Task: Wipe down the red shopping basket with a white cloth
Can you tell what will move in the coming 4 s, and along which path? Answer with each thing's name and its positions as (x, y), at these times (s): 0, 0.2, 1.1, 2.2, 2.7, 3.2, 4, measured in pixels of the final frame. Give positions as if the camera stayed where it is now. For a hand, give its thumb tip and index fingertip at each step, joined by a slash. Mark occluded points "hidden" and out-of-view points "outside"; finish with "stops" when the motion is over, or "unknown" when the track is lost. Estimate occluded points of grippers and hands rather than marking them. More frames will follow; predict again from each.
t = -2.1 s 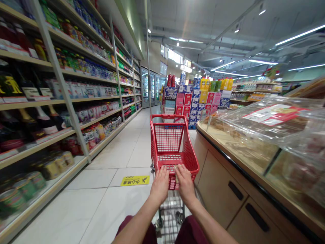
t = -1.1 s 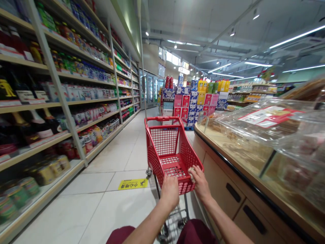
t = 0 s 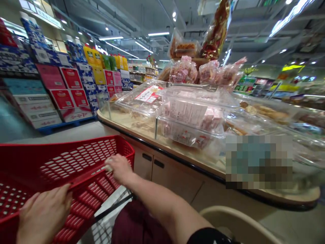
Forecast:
red shopping cart: (66, 183) (44, 196) (42, 209) (39, 200) (43, 197) (38, 198) (49, 191)
white cloth: (109, 168) (109, 172) (33, 217) (78, 185) (92, 182) (124, 159) (72, 187)
left hand: (71, 197)/(78, 187) (74, 199)/(79, 187) outside outside (17, 243)/(28, 208) (28, 240)/(30, 207) (67, 199)/(73, 182)
right hand: (103, 173)/(100, 167) (108, 171)/(103, 167) (63, 210)/(26, 214) (94, 184)/(78, 179) (109, 176)/(93, 172) (126, 164)/(118, 158) (76, 190)/(72, 170)

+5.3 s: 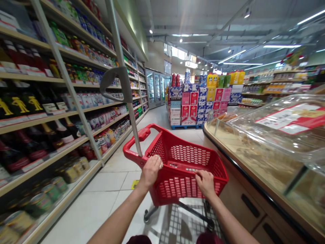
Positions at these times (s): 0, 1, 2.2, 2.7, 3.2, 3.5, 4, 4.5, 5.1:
white cloth: (160, 165) (175, 171) (164, 164) (187, 173) (203, 177) (186, 173) (209, 170) (209, 169) (201, 176)
left hand: (159, 164)/(161, 159) (171, 170)/(174, 166) (163, 164)/(160, 163) (158, 166)/(158, 167) (157, 167)/(159, 163) (159, 165)/(161, 162) (164, 171)/(168, 164) (163, 173)/(167, 165) (163, 174)/(166, 165)
right hand: (198, 175)/(195, 174) (198, 178)/(194, 175) (167, 176)/(166, 162) (187, 176)/(183, 167) (202, 179)/(197, 170) (192, 177)/(186, 169) (208, 174)/(206, 166) (211, 173)/(208, 168) (206, 180)/(200, 171)

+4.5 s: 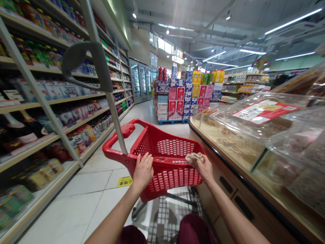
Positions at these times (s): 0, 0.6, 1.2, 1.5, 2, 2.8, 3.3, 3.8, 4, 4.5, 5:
white cloth: (194, 158) (187, 165) (203, 164) (191, 162) (205, 164) (202, 164) (194, 165) (179, 164) (204, 164) (197, 165) (181, 164)
right hand: (196, 161)/(194, 157) (192, 169)/(187, 161) (202, 170)/(197, 161) (195, 168)/(190, 160) (202, 169)/(198, 160) (199, 170)/(195, 160) (193, 171)/(188, 162) (187, 171)/(180, 162) (203, 169)/(199, 160) (196, 170)/(191, 160) (186, 170)/(180, 161)

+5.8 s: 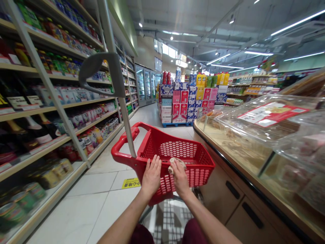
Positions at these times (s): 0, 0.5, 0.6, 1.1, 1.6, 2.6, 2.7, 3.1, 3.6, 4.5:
red shopping cart: (166, 161) (166, 162) (166, 163) (167, 165) (167, 165) (169, 168) (168, 168) (168, 169) (171, 167) (172, 168)
white cloth: (174, 166) (170, 165) (175, 165) (130, 148) (131, 141) (143, 172) (144, 163) (148, 165) (159, 173) (182, 183)
left hand: (158, 172)/(161, 160) (156, 174)/(161, 162) (147, 171)/(153, 159) (124, 164)/(133, 153) (124, 166)/(134, 153) (124, 168)/(135, 155) (124, 168)/(135, 155) (124, 168)/(135, 155) (124, 165)/(134, 154) (159, 176)/(167, 162)
right hand: (179, 171)/(173, 162) (174, 171)/(167, 163) (179, 171)/(172, 163) (130, 149)/(125, 139) (131, 154)/(122, 150) (142, 184)/(136, 178) (143, 179)/(137, 172) (148, 180)/(141, 174) (159, 184)/(153, 179) (186, 186)/(179, 181)

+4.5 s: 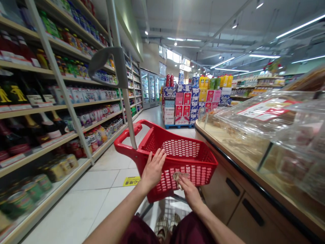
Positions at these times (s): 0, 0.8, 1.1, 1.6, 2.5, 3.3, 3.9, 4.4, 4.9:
red shopping cart: (169, 160) (168, 156) (167, 156) (167, 156) (167, 153) (167, 154) (164, 155) stops
white cloth: (179, 176) (188, 172) (194, 181) (200, 179) (207, 163) (202, 160) (206, 163) (195, 168) (185, 176)
right hand: (183, 180)/(176, 174) (194, 178)/(188, 171) (197, 183)/(192, 177) (204, 182)/(201, 175) (210, 168)/(210, 161) (199, 166)/(202, 156) (203, 172)/(199, 166) (195, 176)/(190, 173) (187, 180)/(181, 177)

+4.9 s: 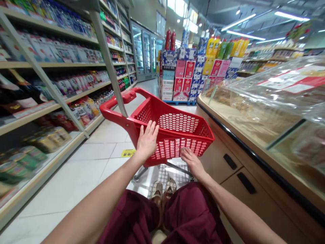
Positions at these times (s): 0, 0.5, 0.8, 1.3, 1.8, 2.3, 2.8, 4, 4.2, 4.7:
red shopping cart: (161, 129) (160, 129) (162, 130) (163, 131) (166, 132) (166, 132) (165, 133) (167, 132) stops
white cloth: (184, 151) (195, 137) (200, 142) (192, 136) (177, 150) (165, 140) (152, 131) (171, 149) (180, 137) (187, 148)
left hand: (154, 140)/(158, 125) (153, 140)/(157, 125) (154, 141)/(157, 126) (153, 142)/(157, 127) (147, 140)/(152, 124) (137, 138)/(142, 122) (126, 132)/(137, 122) (149, 139)/(156, 128) (151, 140)/(156, 128) (157, 142)/(162, 128)
right hand: (186, 155)/(179, 152) (196, 150)/(190, 144) (201, 152)/(196, 146) (194, 150)/(189, 143) (177, 155)/(170, 151) (166, 151)/(160, 146) (152, 146)/(145, 143) (173, 155)/(165, 152) (181, 151)/(174, 146) (188, 153)/(181, 149)

